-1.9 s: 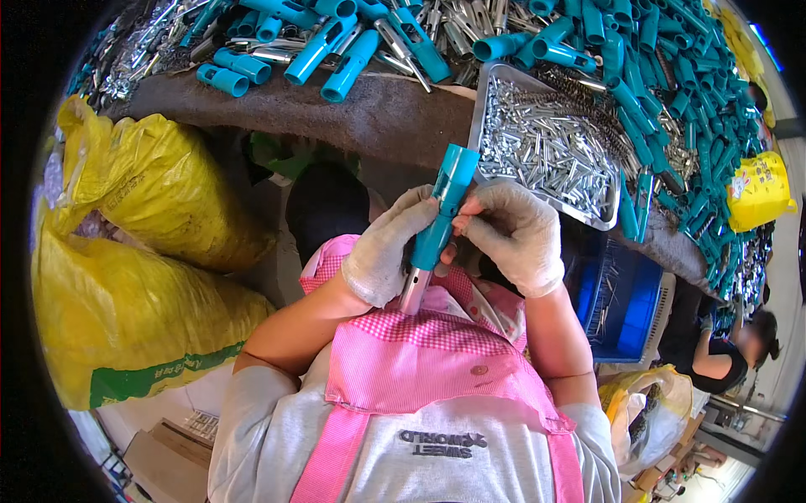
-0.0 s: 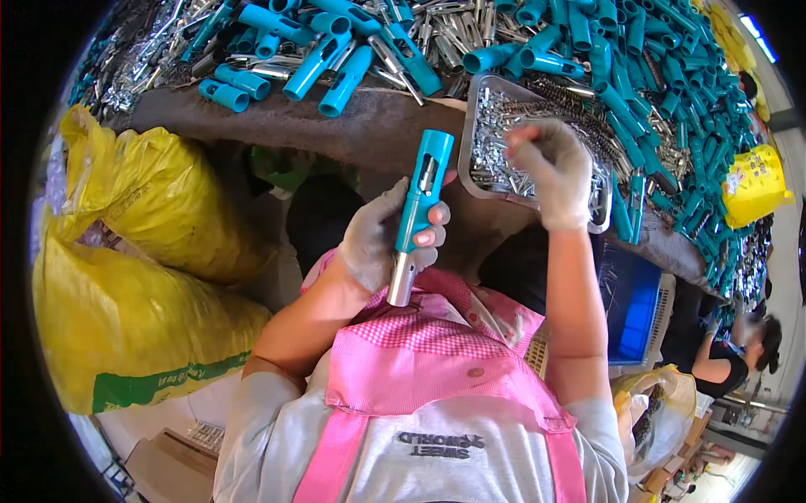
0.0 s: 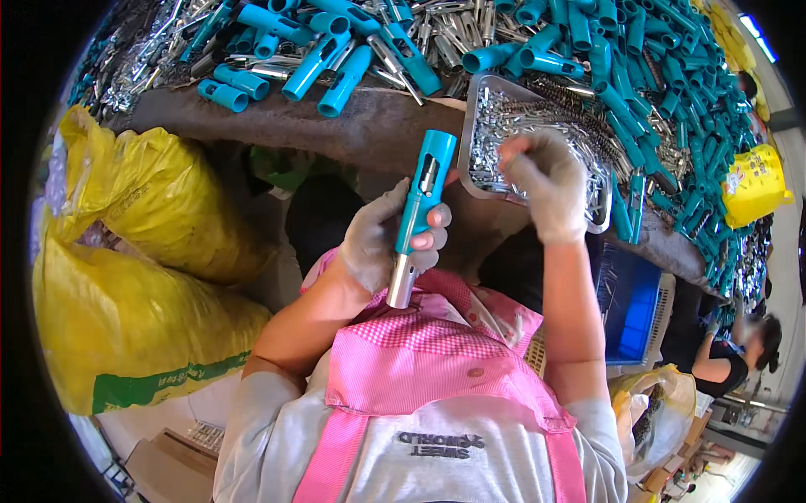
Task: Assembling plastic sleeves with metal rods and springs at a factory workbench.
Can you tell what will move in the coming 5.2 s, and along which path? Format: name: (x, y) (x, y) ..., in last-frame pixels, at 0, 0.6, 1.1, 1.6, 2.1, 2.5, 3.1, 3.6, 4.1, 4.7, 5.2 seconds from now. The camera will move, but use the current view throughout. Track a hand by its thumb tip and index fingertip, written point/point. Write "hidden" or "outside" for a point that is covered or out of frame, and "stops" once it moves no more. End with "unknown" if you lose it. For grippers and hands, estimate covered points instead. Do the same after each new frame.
teal slotted sleeve with metal barrel: (421, 209) (452, 230) (423, 198) (380, 175) (368, 189) (356, 196) (403, 176) (458, 221) (460, 241) (436, 243) (409, 217)
black grip sleeve: hidden hidden hidden hidden hidden hidden (502, 111) (551, 199) (546, 225) (473, 240) (427, 199)
left hand: (403, 177)/(452, 176) (442, 199)/(482, 226) (407, 175)/(444, 184) (353, 151)/(396, 159) (361, 176)/(374, 174) (349, 202)/(358, 190) (407, 201)/(392, 167) (458, 250)/(450, 207) (452, 261)/(452, 224) (440, 266)/(457, 205) (439, 235)/(419, 192)
right hand: (507, 159)/(506, 152) (475, 227)/(477, 208) (399, 300)/(392, 276) (591, 131)/(591, 121) outside outside (522, 142)/(525, 93) (569, 220)/(573, 166) (551, 225)/(538, 209) (493, 222)/(475, 239) (527, 106)/(523, 102)

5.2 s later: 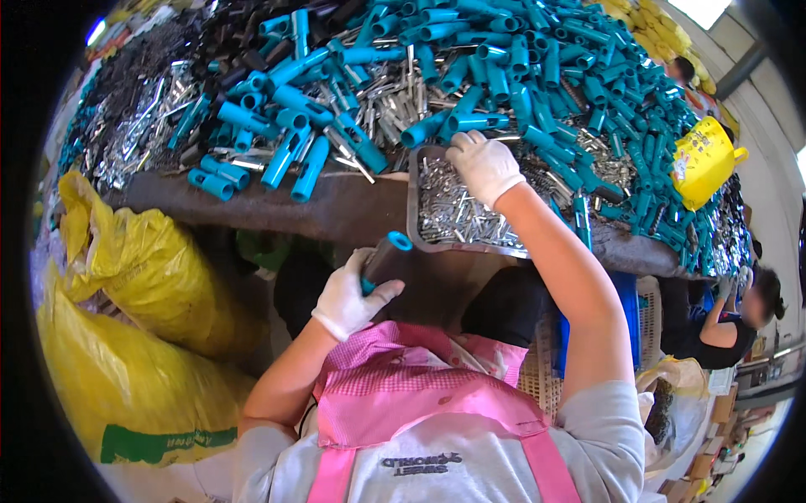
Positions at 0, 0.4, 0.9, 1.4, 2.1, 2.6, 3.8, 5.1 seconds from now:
teal slotted sleeve with metal barrel: (374, 277) (387, 260) (396, 264) (416, 277) (428, 302) (402, 300) (397, 377) (391, 354)
black grip sleeve: (387, 259) (400, 246) (411, 248) (433, 264) (442, 289) (417, 289) (419, 373) (414, 348)
coil spring: hidden (525, 134) (521, 157) (473, 242) (470, 269) (450, 266) hidden hidden
teal pistol-grip handle: hidden hidden hidden hidden (583, 172) (602, 179) (476, 357) (487, 331)
left hand: (401, 287)/(379, 255) (413, 270)/(391, 241) (422, 272)/(402, 243) (437, 289)/(424, 249) (452, 309)/(444, 281) (425, 303)/(417, 277) (409, 396)/(427, 375) (405, 364)/(409, 333)
right hand: (459, 163)/(456, 160) (514, 130)/(521, 121) (519, 145)/(515, 144) (483, 249)/(478, 238) (596, 191)/(594, 168) (593, 198)/(595, 182) (485, 372)/(475, 355) (510, 261)/(491, 248)

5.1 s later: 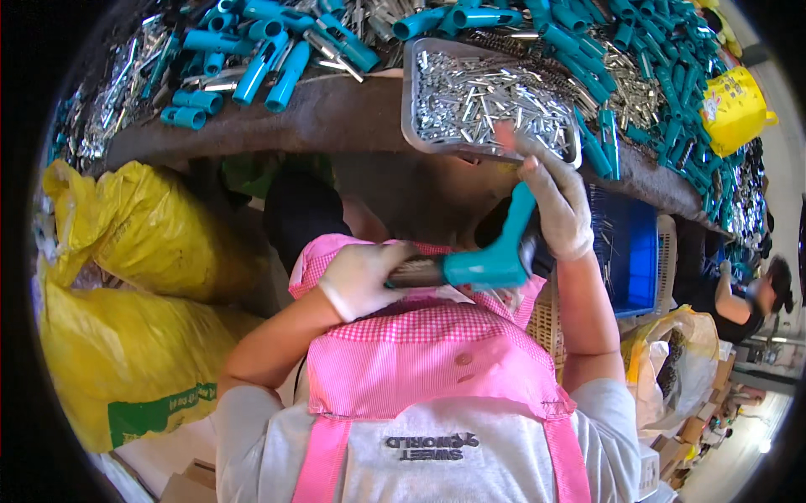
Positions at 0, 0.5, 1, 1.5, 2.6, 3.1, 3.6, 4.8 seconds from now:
teal slotted sleeve with metal barrel: (389, 279) (393, 276) (386, 256) (329, 158) (449, 200) (420, 214) (406, 221) (390, 227)
black grip sleeve: (416, 272) (421, 272) (412, 248) (408, 198) (418, 232) hidden hidden hidden
teal pistol-grip handle: (501, 253) (506, 262) (499, 237) (472, 252) (394, 262) (330, 224) (300, 227) (260, 225)
short metal nozzle: hidden hidden hidden hidden (613, 99) (502, 184) (490, 190) (458, 217)
left hand: (404, 290)/(410, 253) (411, 288)/(421, 254) (411, 269)/(410, 233) (384, 162)/(396, 164) (454, 207)/(465, 189) (435, 227)/(447, 202) (426, 234)/(429, 201) (392, 238)/(400, 210)
right hand: (530, 167)/(507, 152) (521, 183)/(500, 146) (546, 240)/(513, 171) (492, 197)/(452, 249) (627, 103)/(627, 92) (508, 197)/(491, 173) (489, 203)/(492, 178) (465, 224)/(451, 201)

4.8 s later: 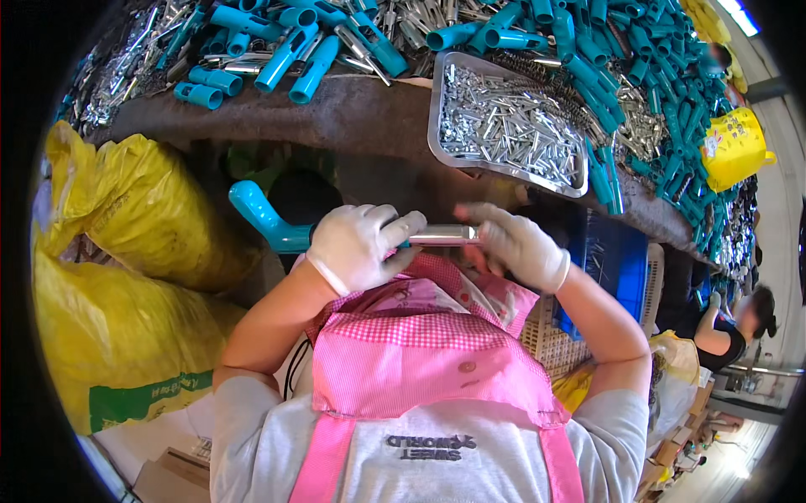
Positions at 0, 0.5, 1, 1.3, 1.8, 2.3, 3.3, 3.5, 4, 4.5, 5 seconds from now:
teal slotted sleeve with metal barrel: (401, 236) (392, 237) (388, 233) (388, 228) (359, 215) (389, 228) (417, 240) (422, 244) (451, 261) (496, 288) hidden
black grip sleeve: hidden hidden hidden (331, 249) (410, 247) (422, 280) hidden hidden hidden (509, 302) hidden
teal pistol-grip handle: (268, 220) (254, 209) (248, 216) (272, 242) (470, 287) (436, 290) hidden hidden hidden (538, 333) (473, 440)
short metal nozzle: (470, 234) (466, 243) (457, 233) (473, 199) hidden hidden hidden hidden hidden hidden hidden
left hand: (401, 247)/(413, 221) (393, 250)/(408, 223) (396, 248)/(399, 222) (406, 230)/(402, 202) (306, 145)/(307, 137) (415, 268)/(409, 261) (429, 226)/(425, 230) (437, 221)/(432, 224) (418, 230)/(409, 229) (333, 225)/(340, 222) (368, 187)/(365, 167)
right hand: (477, 241)/(465, 217) (464, 244)/(453, 235) (459, 236)/(446, 226) (471, 204)/(448, 199) (455, 314)/(460, 270) (439, 308)/(445, 281) (424, 246)/(433, 239) (417, 260)/(423, 248) (416, 268)/(419, 265) (541, 374)/(547, 349) (459, 434)/(461, 437)

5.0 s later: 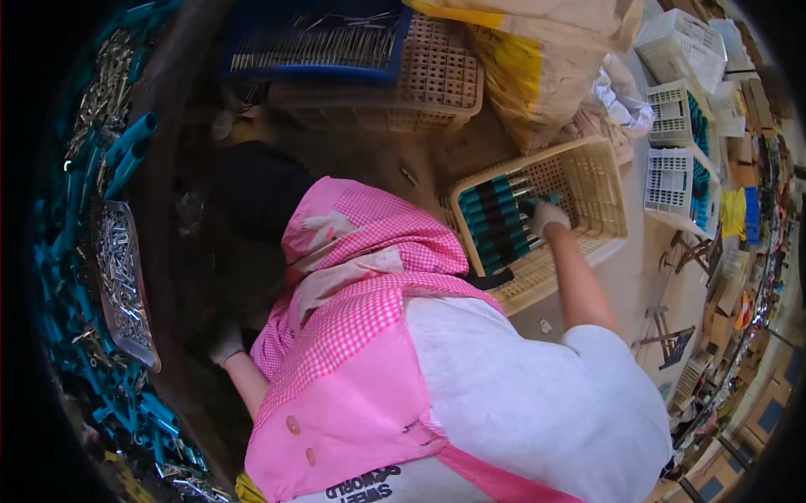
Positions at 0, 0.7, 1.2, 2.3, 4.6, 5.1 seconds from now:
left hand: (238, 313)/(227, 311) (177, 333)/(157, 331) (178, 336)/(158, 342) (171, 334)/(155, 331) (216, 370)/(202, 367) (215, 378)/(207, 378)
right hand: (531, 222)/(538, 216) (475, 259)/(477, 263) (476, 258)/(479, 258) (502, 191)/(512, 194) (413, 188)/(417, 175) (488, 191)/(491, 185)

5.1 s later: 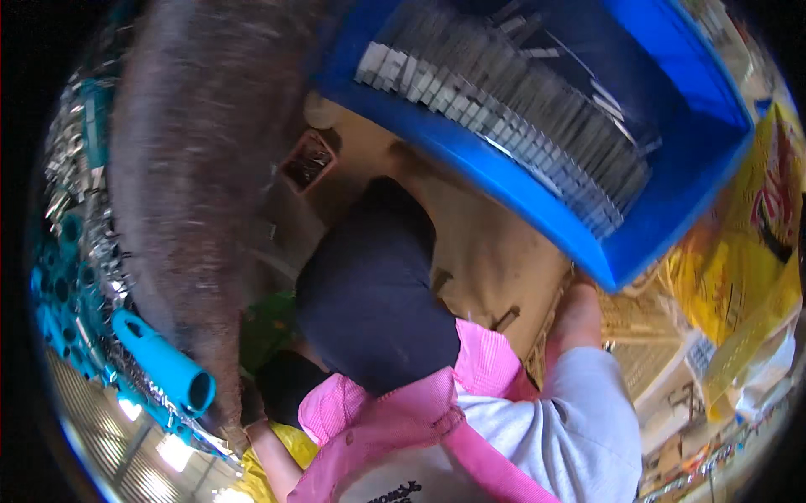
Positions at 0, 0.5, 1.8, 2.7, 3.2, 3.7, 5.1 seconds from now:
slotted metal tube: hidden hidden hidden hidden (133, 403) (190, 455) (267, 468)
metal rod: hidden hidden hidden hidden (127, 379) (181, 429) (298, 485)
left hand: (244, 384)/(233, 376) (215, 406)/(204, 372) (203, 452)/(199, 449) (152, 390)/(141, 386) (135, 384)/(123, 377) (156, 426)/(167, 434) (276, 481)/(260, 454)
right hand: (566, 256)/(572, 252) (506, 258)/(498, 259) (123, 74)/(92, 79) unknown

